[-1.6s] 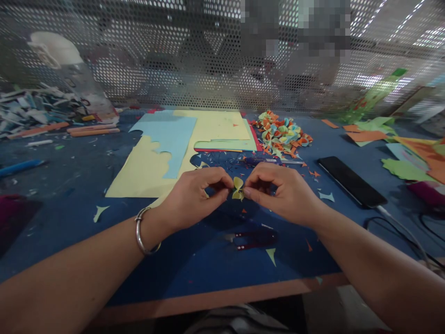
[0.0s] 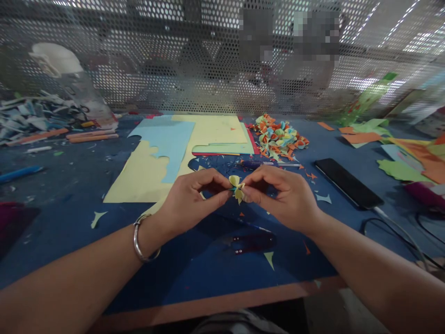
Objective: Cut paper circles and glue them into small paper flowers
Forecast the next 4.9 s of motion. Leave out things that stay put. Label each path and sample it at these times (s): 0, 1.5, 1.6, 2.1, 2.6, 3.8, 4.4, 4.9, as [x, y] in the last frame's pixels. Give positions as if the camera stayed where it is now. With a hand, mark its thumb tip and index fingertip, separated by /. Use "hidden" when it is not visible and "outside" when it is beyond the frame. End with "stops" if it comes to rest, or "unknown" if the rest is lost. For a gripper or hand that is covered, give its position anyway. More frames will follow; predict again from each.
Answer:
small yellow and blue paper flower: [236, 189] [235, 181] [236, 180] [233, 188] [233, 189] [233, 181] stops
left hand: [228, 193]/[230, 191] [229, 188]/[233, 184] [229, 189]/[233, 184] [226, 179]/[221, 186] [226, 186]/[225, 189] [228, 180]/[221, 184] [230, 182]/[222, 185] [229, 184]/[225, 187]
right hand: [244, 190]/[243, 191] [244, 186]/[245, 188] [245, 184]/[246, 186] [246, 186]/[244, 190] [245, 187]/[243, 189] [242, 187]/[242, 189] [243, 185]/[243, 187] [245, 178]/[247, 184]

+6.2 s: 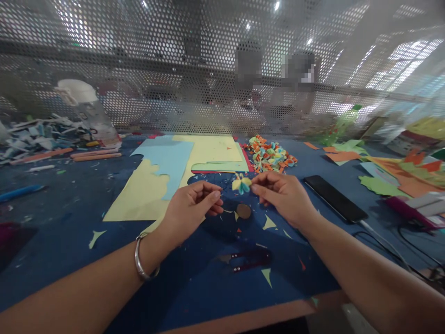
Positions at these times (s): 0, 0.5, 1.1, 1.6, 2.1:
small yellow and blue paper flower: [241, 185] [299, 139] [297, 156] [297, 162] [297, 162]
left hand: [223, 193]/[222, 194] [223, 198]/[225, 199] [224, 200]/[225, 202] [208, 187]/[209, 183] [221, 223]/[218, 218]
right hand: [250, 188]/[251, 187] [305, 139]/[305, 142] [298, 154]/[304, 152] [286, 157]/[288, 159] [254, 202]/[255, 201]

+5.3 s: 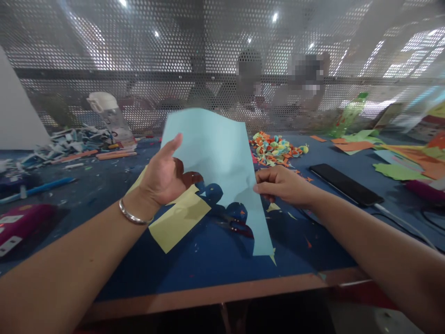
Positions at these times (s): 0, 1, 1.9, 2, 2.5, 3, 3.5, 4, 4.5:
light blue paper sheet with scalloped cuts: [216, 158] [219, 142] [198, 134] [191, 126] [195, 121] [191, 123] [186, 123] [201, 131] [214, 171]
round brown disc template: [247, 195] [247, 195] [247, 195] [247, 195] [249, 194] [246, 190] [243, 186] [238, 191] [236, 196]
left hand: [187, 135]/[203, 141] [195, 149]/[194, 152] [223, 166]/[225, 175] [217, 163]/[218, 174] [220, 167]/[213, 179] [219, 167]/[218, 178] [219, 168]/[226, 178] [238, 185]/[213, 187] [240, 191]/[215, 191]
right hand: [253, 191]/[260, 197] [266, 164]/[268, 166] [244, 184]/[243, 183] [247, 198]/[243, 194] [247, 195]/[248, 195] [254, 190]/[249, 192] [248, 182]/[246, 181] [241, 190]/[242, 186] [240, 193]/[238, 191]

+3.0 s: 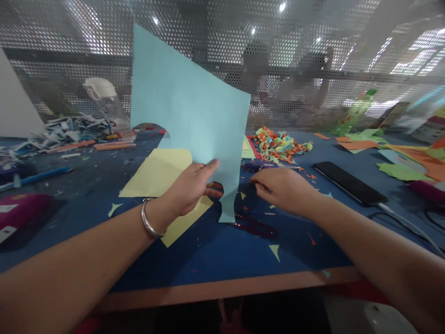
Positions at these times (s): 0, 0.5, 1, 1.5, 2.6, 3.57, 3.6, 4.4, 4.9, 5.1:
light blue paper sheet with scalloped cuts: [195, 113] [189, 113] [205, 122] [218, 165] [220, 172] [218, 162] [219, 162] [219, 168] [225, 162] [229, 163]
round brown disc template: [250, 185] [248, 181] [243, 186] [241, 191] [238, 202] [241, 183] stops
left hand: [223, 160]/[223, 172] [224, 161]/[231, 172] [244, 180]/[217, 181] [246, 185]/[220, 185] [245, 207]/[249, 196] [232, 170]/[241, 178] [232, 171]/[243, 178] [249, 181]/[246, 187] [246, 183]/[229, 196] [251, 184]/[235, 189]
right hand: [259, 185]/[253, 187] [254, 177]/[251, 176] [246, 184]/[247, 180] [245, 188]/[243, 186] [244, 195]/[238, 192] [245, 193]/[246, 178] [246, 192]/[246, 178] [247, 191]/[248, 176] [246, 181]/[255, 182] [246, 182]/[257, 185]

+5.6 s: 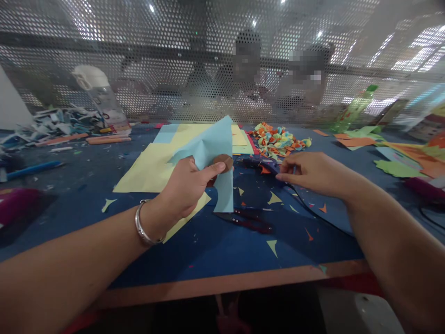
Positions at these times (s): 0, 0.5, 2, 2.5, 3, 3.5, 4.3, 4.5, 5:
light blue paper sheet with scalloped cuts: [211, 148] [194, 140] [194, 144] [199, 146] [204, 147] [214, 154] [213, 151] stops
round brown disc template: [222, 163] [211, 152] [215, 157] [219, 160] [223, 162] [232, 169] stops
dark red thread snips: [247, 221] [247, 221] [248, 194] [249, 166] [249, 162] [251, 162] stops
left hand: [230, 164]/[226, 166] [218, 152]/[211, 157] [221, 158]/[215, 166] [227, 163]/[223, 163] [234, 162]/[227, 167] [241, 170]/[228, 177] [242, 170]/[233, 175] [244, 170]/[233, 175] [241, 170]/[222, 175]
right hand: [276, 176]/[284, 177] [272, 175]/[284, 177] [249, 203]/[249, 199] [250, 171]/[255, 182] [255, 166]/[254, 180] [256, 168]/[255, 182] stops

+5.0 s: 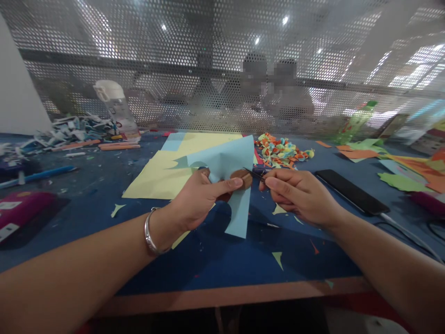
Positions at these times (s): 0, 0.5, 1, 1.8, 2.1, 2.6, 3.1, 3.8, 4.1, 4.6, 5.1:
light blue paper sheet with scalloped cuts: [222, 160] [219, 160] [222, 159] [224, 163] [227, 163] [222, 160] [226, 168] [228, 167] [227, 168] [234, 164] [233, 149]
round brown disc template: [241, 179] [239, 179] [238, 181] [237, 186] [236, 187] [231, 183] [242, 190] [245, 194] [247, 194] [260, 179] [246, 172]
dark red thread snips: [261, 174] [261, 177] [261, 178] [260, 184] [259, 185] [259, 184] [258, 176] [257, 180] [258, 179] [275, 165] [267, 168]
left hand: [249, 181]/[231, 184] [246, 178]/[244, 176] [246, 182]/[233, 191] [243, 188]/[233, 195] [242, 190]/[243, 190] [240, 186]/[237, 186] [250, 192]/[249, 189] [254, 200]/[249, 194] [254, 194]/[249, 193] [263, 204]/[253, 180] [256, 169]/[243, 174]
right hand: [266, 179]/[264, 192] [268, 181]/[265, 194] [267, 181]/[264, 194] [265, 184]/[263, 197] [263, 186]/[263, 198] [263, 188]/[265, 194] [254, 189]/[260, 190] [252, 192]/[259, 195] [253, 191]/[260, 195] [267, 177]/[271, 183] [264, 176]/[265, 186]

